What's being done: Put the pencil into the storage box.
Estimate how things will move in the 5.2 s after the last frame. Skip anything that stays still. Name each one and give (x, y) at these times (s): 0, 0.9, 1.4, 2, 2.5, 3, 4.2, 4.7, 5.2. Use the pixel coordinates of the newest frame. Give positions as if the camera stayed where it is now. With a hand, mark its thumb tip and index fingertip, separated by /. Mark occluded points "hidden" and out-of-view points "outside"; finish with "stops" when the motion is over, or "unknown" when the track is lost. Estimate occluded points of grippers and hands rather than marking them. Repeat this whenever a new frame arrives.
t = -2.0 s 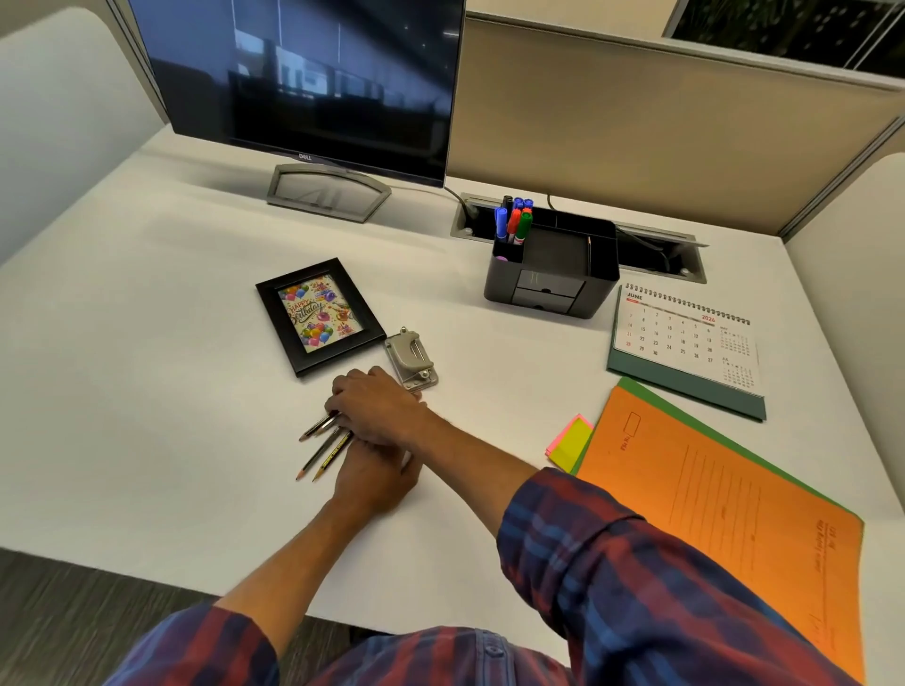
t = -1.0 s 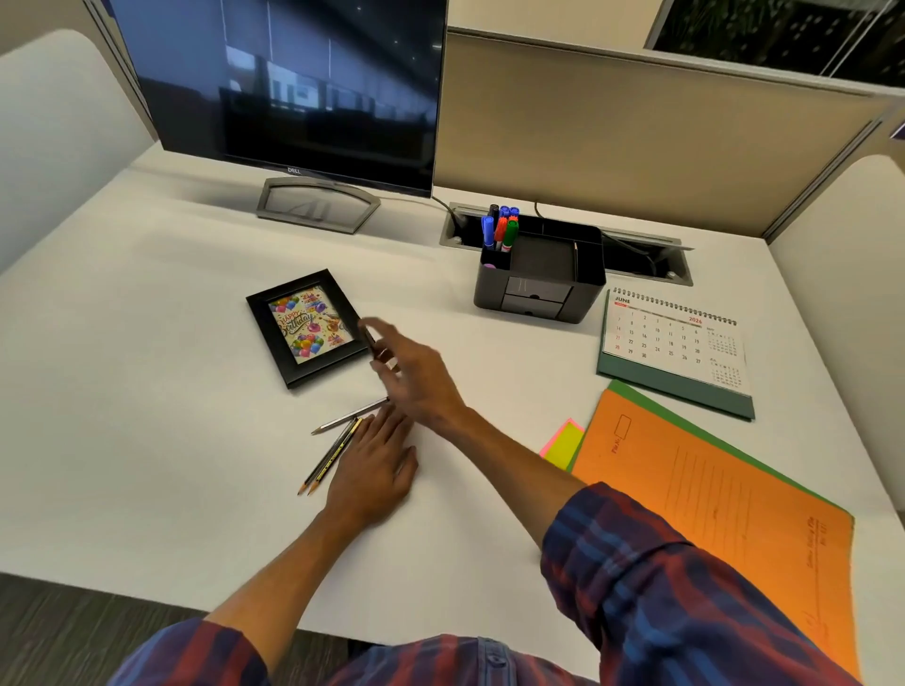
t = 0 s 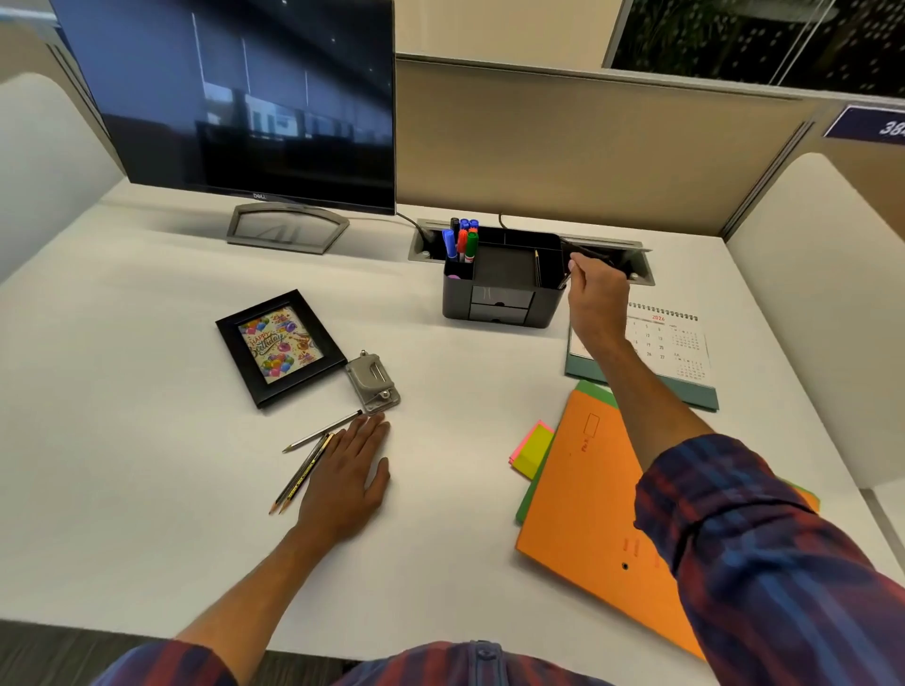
dark wooden pencil: (567, 276) hidden hidden hidden hidden hidden (541, 277) stops
silver-gray pencil: (322, 431) (322, 431) (296, 445) (301, 372) (453, 295) (564, 267) (533, 272) stops
left hand: (383, 460)/(383, 423) (384, 461)/(382, 425) (374, 473)/(371, 465) (381, 461)/(380, 434) (398, 466)/(385, 421) (410, 477)/(385, 420) (410, 475)/(379, 440) unknown
right hand: (577, 262)/(577, 252) (362, 391)/(361, 389) (304, 436)/(311, 436) (306, 379)/(304, 363) (468, 267)/(473, 264) (573, 254)/(576, 258) (322, 430)/(321, 422) unknown

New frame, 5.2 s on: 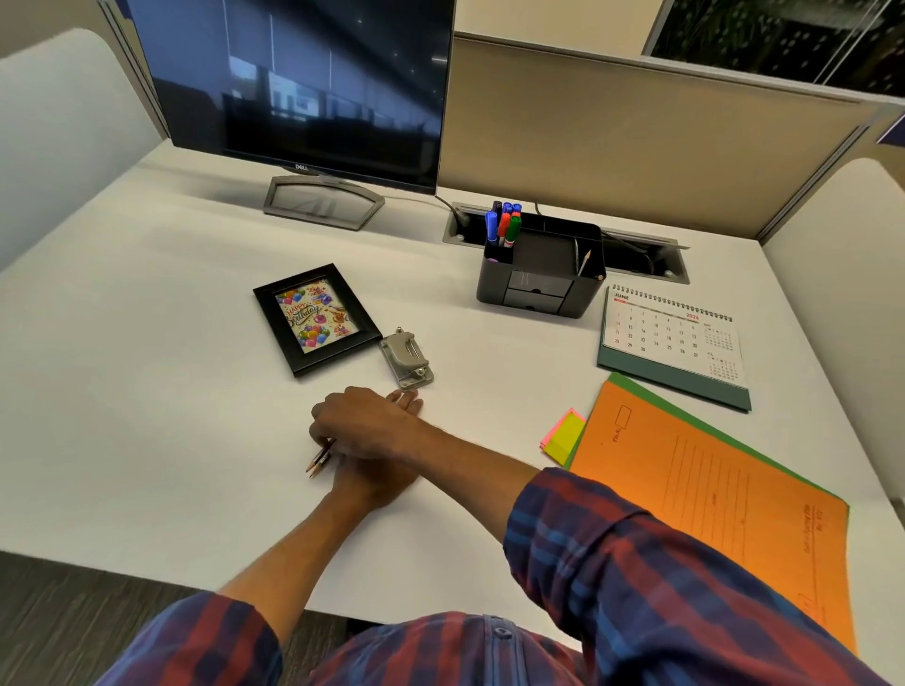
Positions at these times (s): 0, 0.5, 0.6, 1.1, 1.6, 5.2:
black pencil: (322, 451) (397, 348) (427, 328) (606, 224) (593, 263) (593, 262)
black and yellow pencil: (325, 457) (325, 457) (325, 457) (325, 457) (325, 457) (361, 348)
left hand: (420, 442)/(415, 391) (440, 445)/(419, 395) (438, 446)/(419, 397) (438, 445)/(419, 395) (438, 445)/(419, 395) (434, 445)/(400, 414)
right hand: (345, 437)/(341, 439) (397, 346)/(392, 303) (427, 322)/(429, 282) (620, 221)/(619, 215) (609, 252)/(612, 230) (357, 366)/(350, 338)

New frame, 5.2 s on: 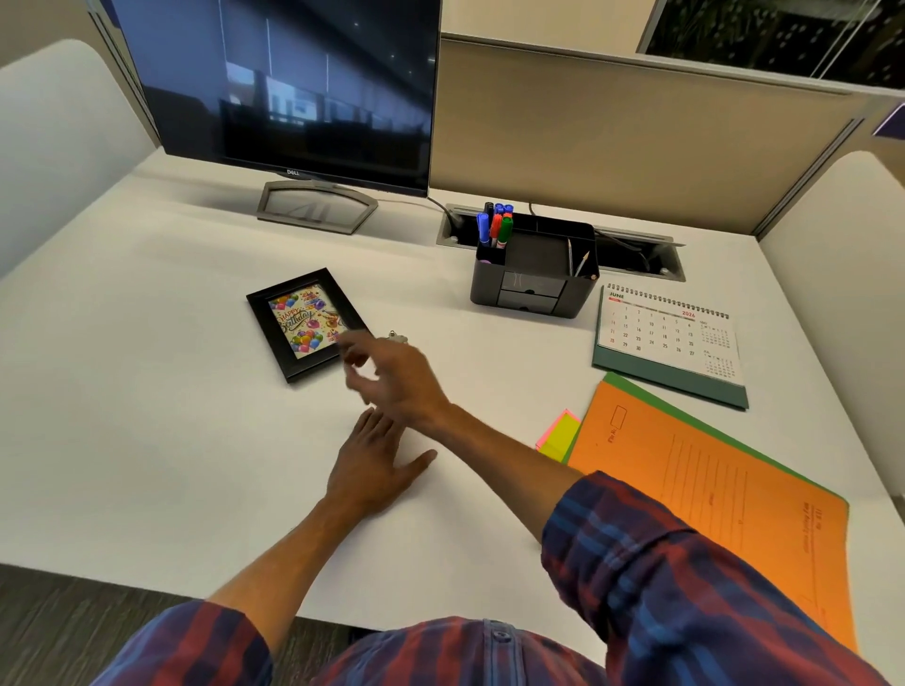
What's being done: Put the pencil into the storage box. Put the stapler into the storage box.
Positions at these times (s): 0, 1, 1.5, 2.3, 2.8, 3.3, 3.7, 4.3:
black and yellow pencil: (348, 354) (597, 254) hidden hidden hidden hidden hidden hidden
gray metal stapler (hole punch): (397, 341) (397, 341) (397, 341) (401, 357) (406, 342) (416, 352) (424, 348) (543, 220)
left hand: (428, 449)/(394, 418) (431, 448)/(413, 398) stops
right hand: (347, 371)/(339, 344) (611, 243)/(609, 242) (584, 263)/(580, 259) (398, 376)/(406, 357) (408, 350)/(418, 339) (434, 340)/(410, 337) (423, 344)/(423, 337) (541, 231)/(553, 202)

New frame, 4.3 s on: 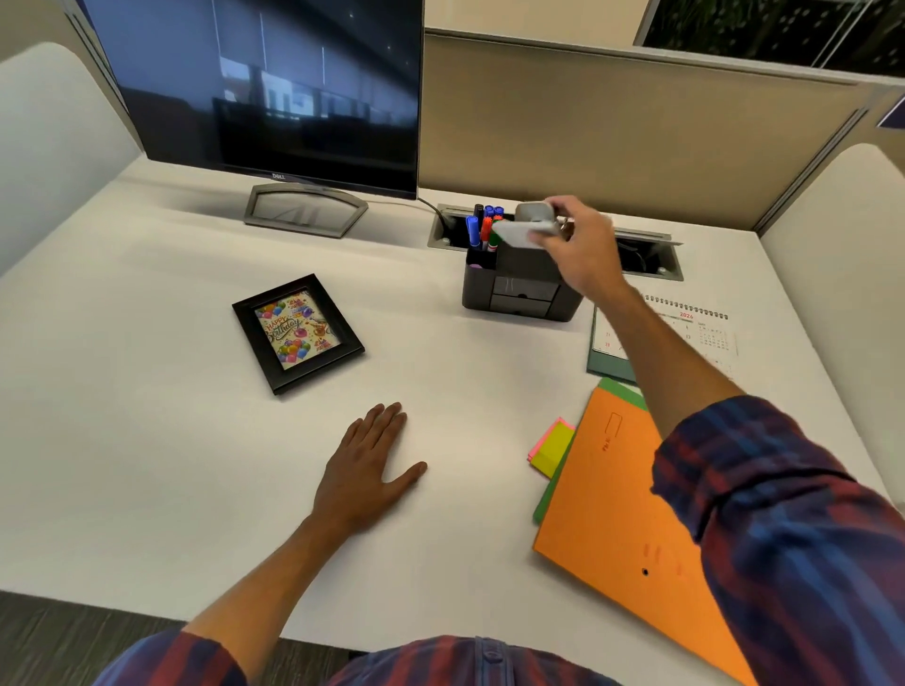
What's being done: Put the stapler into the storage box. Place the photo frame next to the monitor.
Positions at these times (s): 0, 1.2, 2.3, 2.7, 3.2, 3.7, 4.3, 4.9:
gray metal stapler (hole punch): (532, 226) (555, 220) (547, 232) stops
black photo frame with birthday picture: (298, 332) (298, 332) (298, 332) (298, 332) (298, 332) (294, 329) (271, 292) (266, 281)
left hand: (420, 461)/(402, 408) (421, 459)/(403, 408) (421, 459)/(402, 409) (420, 460)/(402, 409) (320, 414)/(309, 408) (268, 354)/(245, 359) (258, 349)/(239, 331) (252, 336)/(242, 301)
right hand: (530, 236)/(543, 205) (570, 224)/(562, 208) (526, 280)/(519, 260) (511, 274)/(516, 258) (405, 331)/(409, 322) (338, 338)/(356, 350) (321, 316)/(331, 305) (314, 312)/(321, 295)

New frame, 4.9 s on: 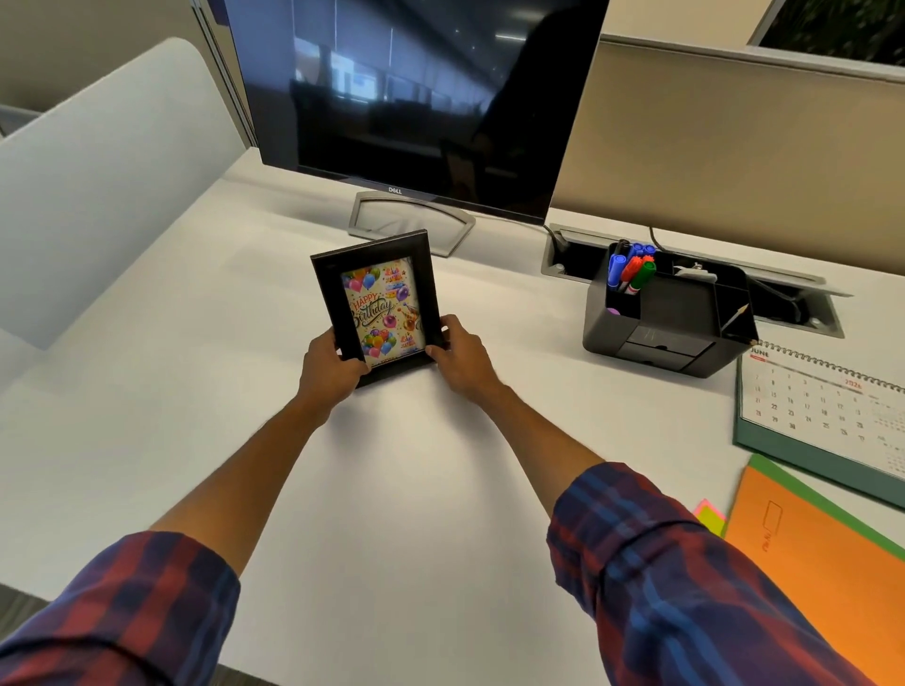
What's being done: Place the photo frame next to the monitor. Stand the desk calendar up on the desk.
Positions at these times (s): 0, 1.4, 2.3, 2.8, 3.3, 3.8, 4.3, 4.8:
black photo frame with birthday picture: (383, 308) (362, 259) (369, 269) stops
spiral desk calendar: (831, 424) (831, 424) (831, 424) (831, 424) (831, 424) (841, 424) (845, 420) (885, 394)
left hand: (368, 370)/(357, 329) (353, 323)/(331, 282) (403, 430)/(377, 399) (577, 488)/(554, 442) (724, 489)/(687, 448) (789, 463)/(767, 429) (787, 425)/(764, 407) (775, 416)/(780, 405)
right hand: (429, 346)/(435, 326) (414, 305)/(432, 284) (509, 420)/(516, 395) (706, 452)/(710, 436) (859, 485)/(869, 483) outside outside outside

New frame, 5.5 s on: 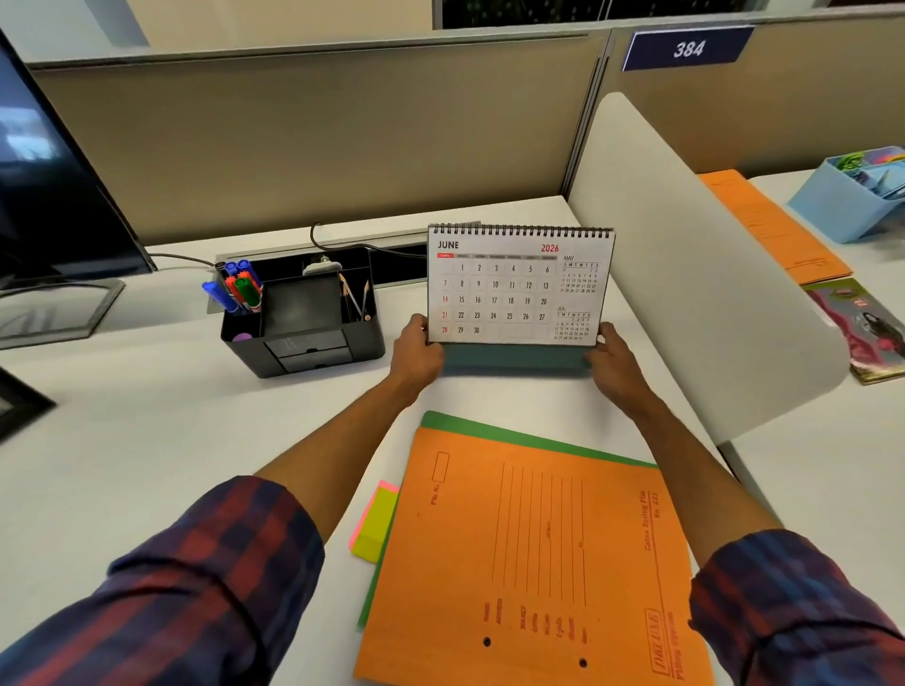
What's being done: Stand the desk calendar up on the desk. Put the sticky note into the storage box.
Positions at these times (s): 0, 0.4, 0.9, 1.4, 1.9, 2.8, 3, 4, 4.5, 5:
spiral desk calendar: (516, 297) (528, 299) (537, 280) stops
yellow sticky note pad: (376, 525) (376, 525) (376, 525) (376, 525) (376, 525) (376, 525) (376, 525) (377, 524) (377, 526) (388, 511)
left hand: (428, 353)/(434, 330) (443, 345)/(450, 314) (457, 326)/(466, 296) (464, 310)/(464, 279) (449, 326)/(435, 300) (373, 493)/(374, 458) (348, 523)/(350, 477) (261, 574)/(251, 516) stops
right hand: (591, 350)/(582, 330) (592, 342)/(586, 325) (590, 333)/(590, 315) (594, 322)/(597, 306) (587, 374)/(590, 355) (518, 486)/(533, 431) (505, 490)/(504, 445) (364, 559)/(374, 483) (362, 548)/(369, 507) (359, 494)/(362, 477)

